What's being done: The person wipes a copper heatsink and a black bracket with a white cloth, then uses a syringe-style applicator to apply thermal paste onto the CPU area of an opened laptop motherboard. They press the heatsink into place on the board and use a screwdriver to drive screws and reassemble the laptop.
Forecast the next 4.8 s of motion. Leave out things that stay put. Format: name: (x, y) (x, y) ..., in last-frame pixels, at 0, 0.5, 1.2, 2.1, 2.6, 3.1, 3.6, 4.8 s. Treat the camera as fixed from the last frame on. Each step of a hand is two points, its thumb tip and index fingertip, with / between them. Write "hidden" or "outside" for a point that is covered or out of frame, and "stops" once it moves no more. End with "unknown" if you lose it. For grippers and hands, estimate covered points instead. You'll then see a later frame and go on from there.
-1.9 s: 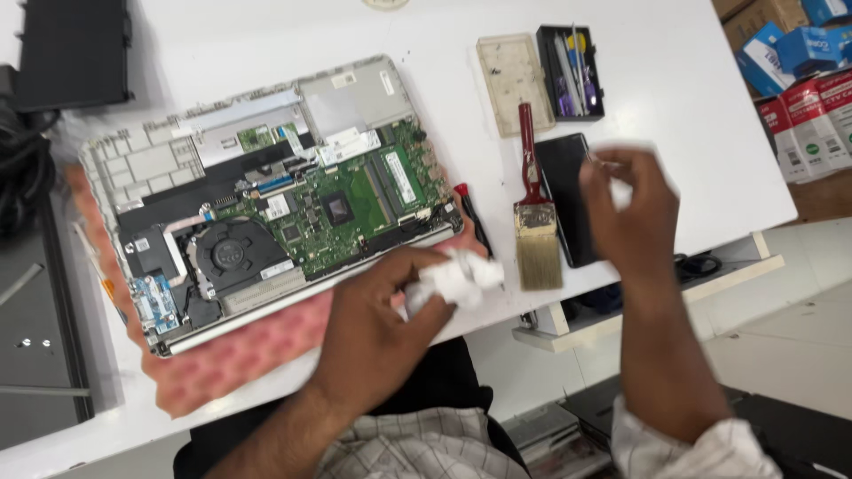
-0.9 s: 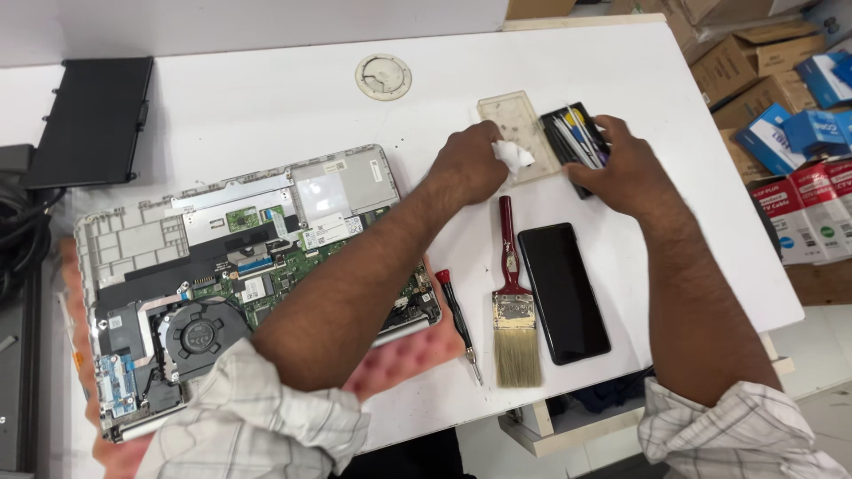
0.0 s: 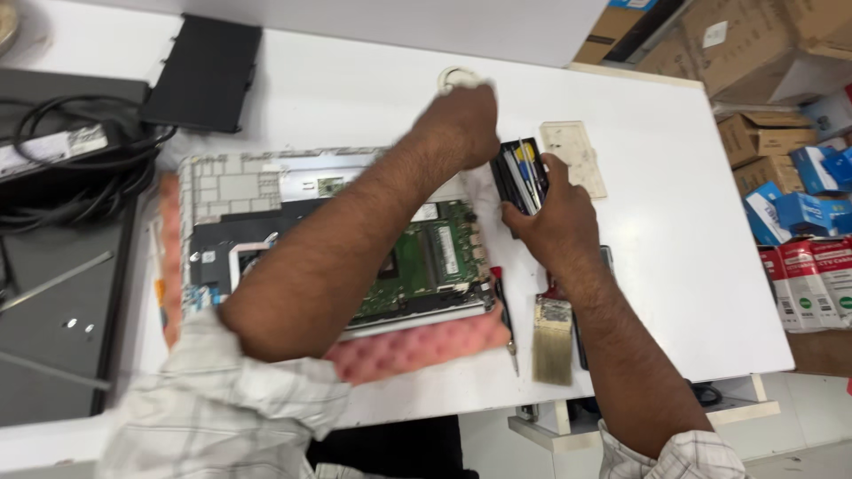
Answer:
thermal paste syringe with orange label: (158, 287) (158, 287) (158, 287) (378, 383) (385, 373) (367, 360) (433, 295) (375, 242)
left hand: (483, 146)/(485, 114) (107, 198)/(80, 152) (149, 335)/(138, 308) (372, 414)/(354, 397) (399, 416)/(390, 405) (391, 436)/(380, 422) (324, 426)/(319, 405) (358, 450)/(350, 429)
right hand: (505, 210)/(544, 157) (519, 201)/(561, 149) (578, 282)/(582, 274) (431, 386)/(423, 356) (473, 372)/(460, 364) (476, 381)/(459, 379) (586, 319)/(568, 331) (515, 302)/(519, 291)

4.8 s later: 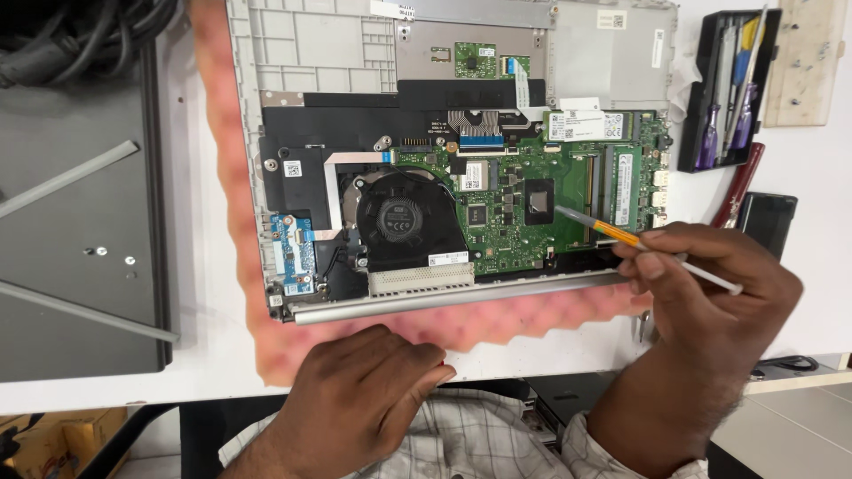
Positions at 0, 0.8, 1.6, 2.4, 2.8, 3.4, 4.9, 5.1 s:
thermal paste syringe with orange label: (636, 242) (621, 222) (622, 223) (621, 222) (622, 222) (626, 223) (616, 222) (614, 221)
left hand: (437, 382)/(431, 363) (444, 401)/(428, 374) stops
right hand: (646, 255)/(655, 242) (645, 251)/(654, 248) (650, 246)/(657, 247) (657, 245)/(662, 248) (659, 246)/(669, 246) (668, 249)/(677, 248) (659, 242)/(671, 241) (655, 244)/(668, 245)

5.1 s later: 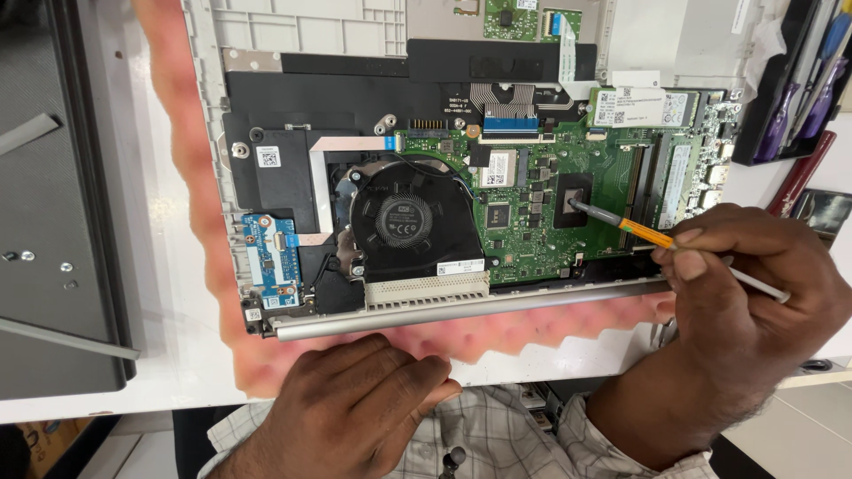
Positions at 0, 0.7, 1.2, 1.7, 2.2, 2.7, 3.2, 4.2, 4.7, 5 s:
thermal paste syringe with orange label: (674, 245) (678, 242) (696, 230) (696, 223) (689, 221) (768, 233) (666, 317) (643, 299) (640, 302) (619, 296)
small red syringe cap: hidden hidden hidden (449, 390) (448, 388) (446, 389) (506, 355) (552, 296) (419, 238) (348, 207)
left hand: (445, 400)/(434, 370) (445, 396)/(439, 362) (449, 401)/(443, 364) (455, 404)/(445, 368) (455, 401)/(445, 364) (452, 388)/(443, 363) (486, 333)/(477, 318) (503, 299)/(504, 264) (486, 310)/(511, 281) (474, 304)/(503, 276)
right hand: (689, 244)/(701, 244) (699, 246)/(708, 232) (711, 239)/(705, 226) (707, 223)/(712, 208) (699, 220)/(693, 208) (800, 229)/(798, 233) (665, 312)/(657, 304) (606, 288)/(609, 274) (599, 284)/(604, 278) (588, 269)/(590, 258)

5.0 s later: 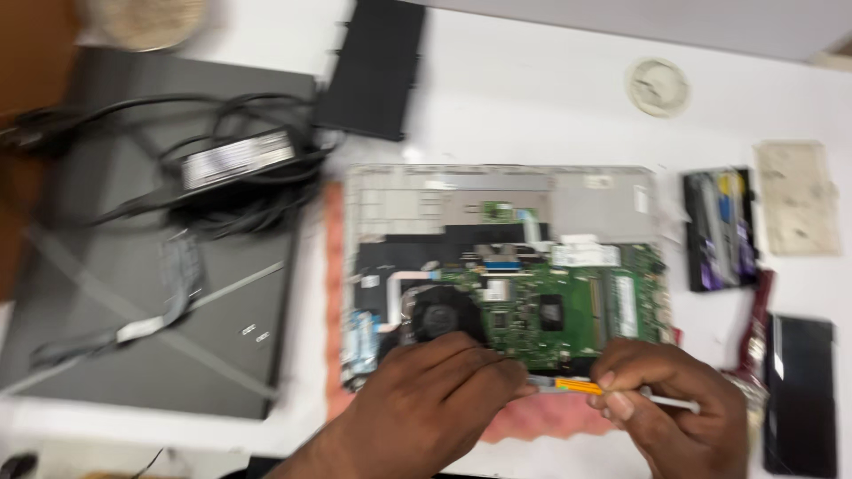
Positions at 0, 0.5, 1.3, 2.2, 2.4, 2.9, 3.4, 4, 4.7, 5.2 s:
thermal paste syringe with orange label: (602, 390) (366, 325) (290, 334) stops
small red syringe cap: (400, 314) (343, 289) (292, 283) stops
black and copper heatsink: (166, 319) (196, 294) (250, 380) (631, 473) outside stops
left hand: (494, 404)/(512, 375) (229, 319)/(209, 274) (276, 403)/(302, 387) (550, 424)/(518, 323) (547, 430)/(513, 324) (544, 431)/(508, 325) (543, 427)/(504, 326) (542, 427)/(507, 322) (540, 428)/(505, 321) (539, 432)/(499, 329)
right hand: (612, 394)/(610, 383) (394, 364)/(384, 333) (461, 415)/(448, 381) (632, 477)/(611, 465) outside/(604, 472) outside/(599, 469) outside/(597, 472) stops

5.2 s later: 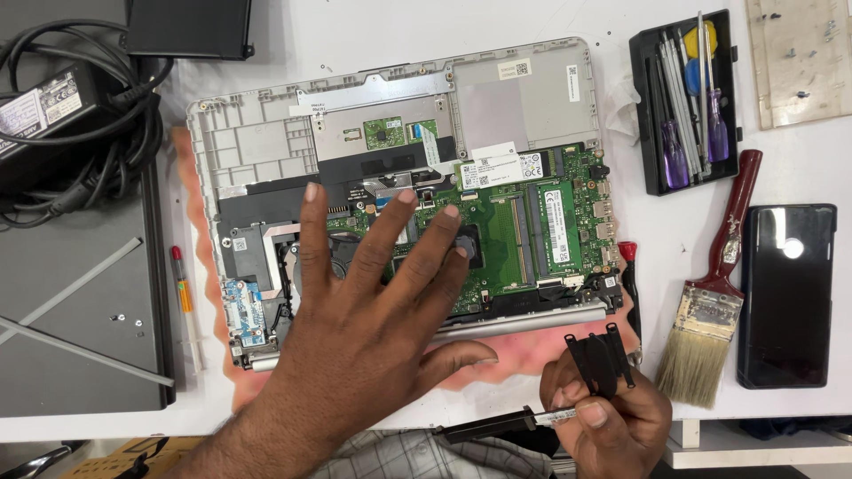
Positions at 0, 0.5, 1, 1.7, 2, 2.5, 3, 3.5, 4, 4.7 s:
black and copper heatsink: (584, 406) (584, 407) (587, 407) (588, 400) (562, 431) (592, 458) outside (631, 474) outside outside
left hand: (493, 368)/(446, 264) (493, 363)/(448, 256) (500, 370)/(451, 272) (472, 367)/(426, 284) outside/(422, 377) outside outside outside outside outside
right hand: (592, 408)/(574, 390) (593, 408)/(574, 392) (594, 409)/(574, 393) (594, 403)/(575, 387) (558, 463)/(578, 435) outside outside outside outside outside

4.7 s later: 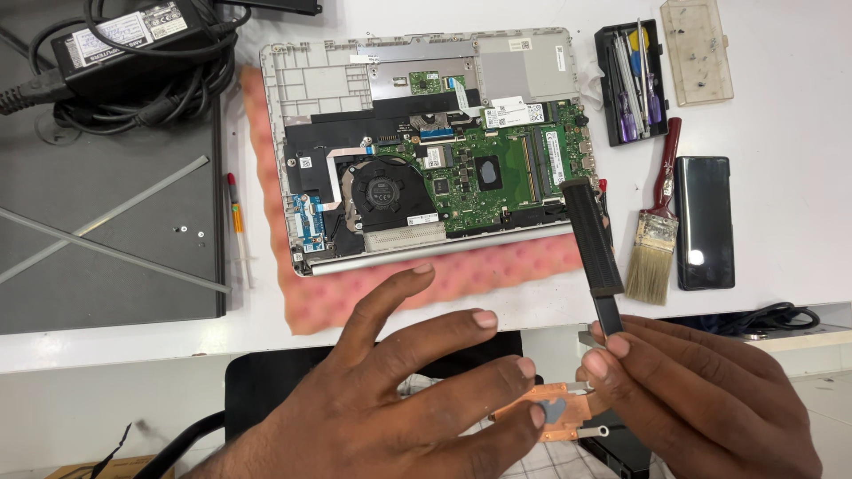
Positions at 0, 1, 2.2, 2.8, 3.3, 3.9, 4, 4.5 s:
black and copper heatsink: (614, 333) (618, 332) (623, 325) (589, 301) (550, 221) (537, 218) (537, 220) (515, 229)
left hand: (515, 448)/(520, 423) (521, 437)/(544, 407) (500, 429)/(507, 412) (437, 354)/(386, 257) (394, 290)/(354, 222) (381, 273)/(351, 210) (386, 274)/(363, 212) (414, 281)/(432, 217)
right hand: (608, 396)/(589, 364) (611, 390)/(596, 363) (613, 377)/(606, 349) (619, 297)/(607, 279) (565, 219)/(583, 209) (555, 211)/(569, 200) (554, 215)/(568, 204) (543, 232)/(559, 227)

